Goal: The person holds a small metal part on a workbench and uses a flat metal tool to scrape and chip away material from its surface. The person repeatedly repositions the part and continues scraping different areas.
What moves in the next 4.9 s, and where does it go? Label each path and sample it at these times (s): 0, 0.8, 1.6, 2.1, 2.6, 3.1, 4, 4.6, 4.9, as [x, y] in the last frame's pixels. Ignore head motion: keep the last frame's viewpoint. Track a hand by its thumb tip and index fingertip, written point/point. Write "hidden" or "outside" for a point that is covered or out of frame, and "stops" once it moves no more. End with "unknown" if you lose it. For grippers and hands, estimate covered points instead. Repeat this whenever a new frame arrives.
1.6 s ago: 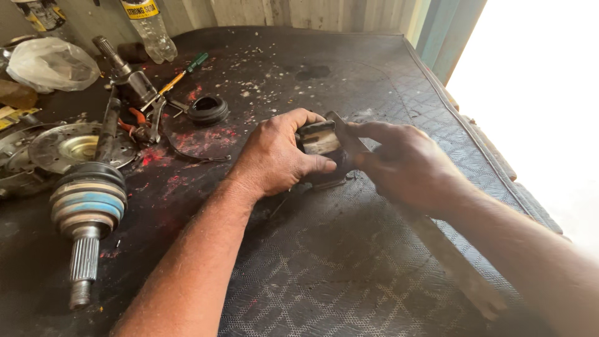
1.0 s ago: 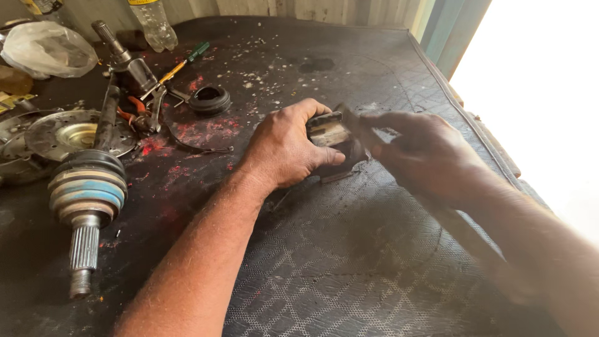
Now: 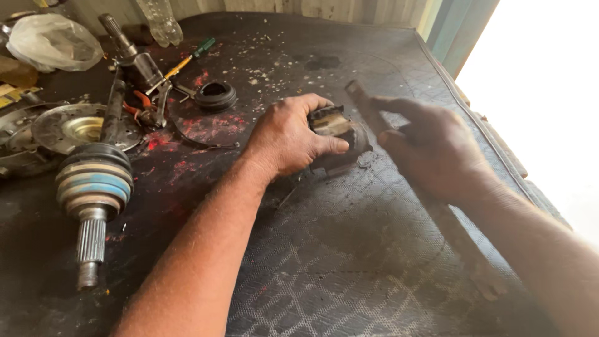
greasy metal housing part: [337, 139] [334, 124] [335, 119] [339, 128] [338, 125] [339, 130] [340, 128] [337, 131] [342, 133]
long flat metal blade: [423, 190] [415, 195] [408, 191] [406, 181] [403, 193] [414, 198] [407, 182] [439, 137] [471, 123]
left hand: [348, 148]/[333, 115] [339, 107]/[326, 103] [338, 100]/[324, 105] [343, 109]/[326, 101] [345, 108]/[324, 92] [351, 119]/[330, 95] [342, 104]/[320, 100] [346, 114]/[330, 94] [348, 118]/[344, 99]
right hand: [376, 137]/[374, 105] [373, 136]/[370, 102] [370, 130]/[369, 97] [374, 130]/[371, 98] [373, 132]/[371, 102] [370, 132]/[369, 109] [375, 131]/[374, 91] [429, 78]/[441, 52] [478, 64]/[464, 64]

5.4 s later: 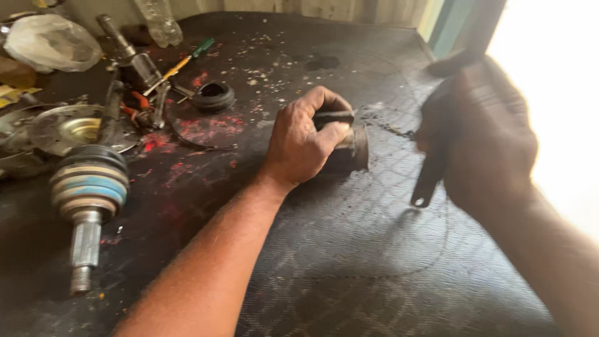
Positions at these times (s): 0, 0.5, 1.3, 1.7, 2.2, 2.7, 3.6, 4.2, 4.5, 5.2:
greasy metal housing part: [343, 143] [349, 150] [352, 153] [350, 153] [348, 152] [348, 153] [350, 151] [348, 151] [349, 153] [329, 153]
long flat metal blade: [459, 98] [460, 90] [421, 58] [424, 64] [404, 78] [398, 80] [397, 88] [400, 89] [406, 87] [451, 74]
left hand: [343, 124]/[344, 113] [360, 120]/[352, 120] [359, 114]/[345, 125] [356, 112]/[346, 123] [355, 111]/[346, 123] [354, 110]/[347, 124] [353, 109]/[346, 122] [351, 110]/[346, 124] [352, 108]/[346, 124] [342, 114]/[332, 123]
right hand: [455, 70]/[429, 76] [446, 81]/[430, 106] outside/[420, 64] [423, 37]/[397, 61] [402, 55]/[390, 104] [415, 31]/[391, 97] [364, 80]/[364, 95] [374, 89]/[369, 104] [404, 60]/[382, 108] [479, 24]/[433, 72]

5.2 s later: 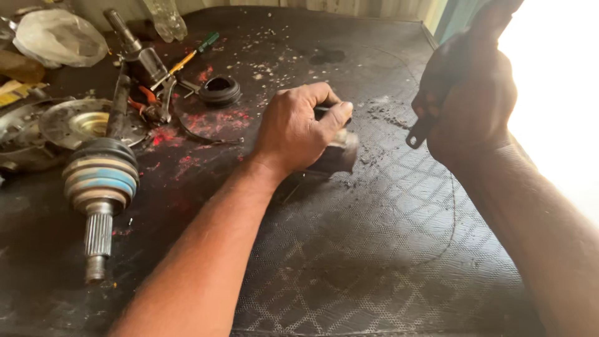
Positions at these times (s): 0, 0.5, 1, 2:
greasy metal housing part: [335, 146] [315, 147] [306, 145] [308, 145]
long flat metal blade: [459, 66] [380, 61] [398, 67] [419, 71]
left hand: [349, 107]/[338, 116] [330, 108]/[318, 116] [319, 105]/[307, 109] [321, 104]/[308, 112]
right hand: [488, 14]/[440, 64] [366, 86]/[367, 112] [346, 88]/[352, 102] [354, 91]/[358, 88]

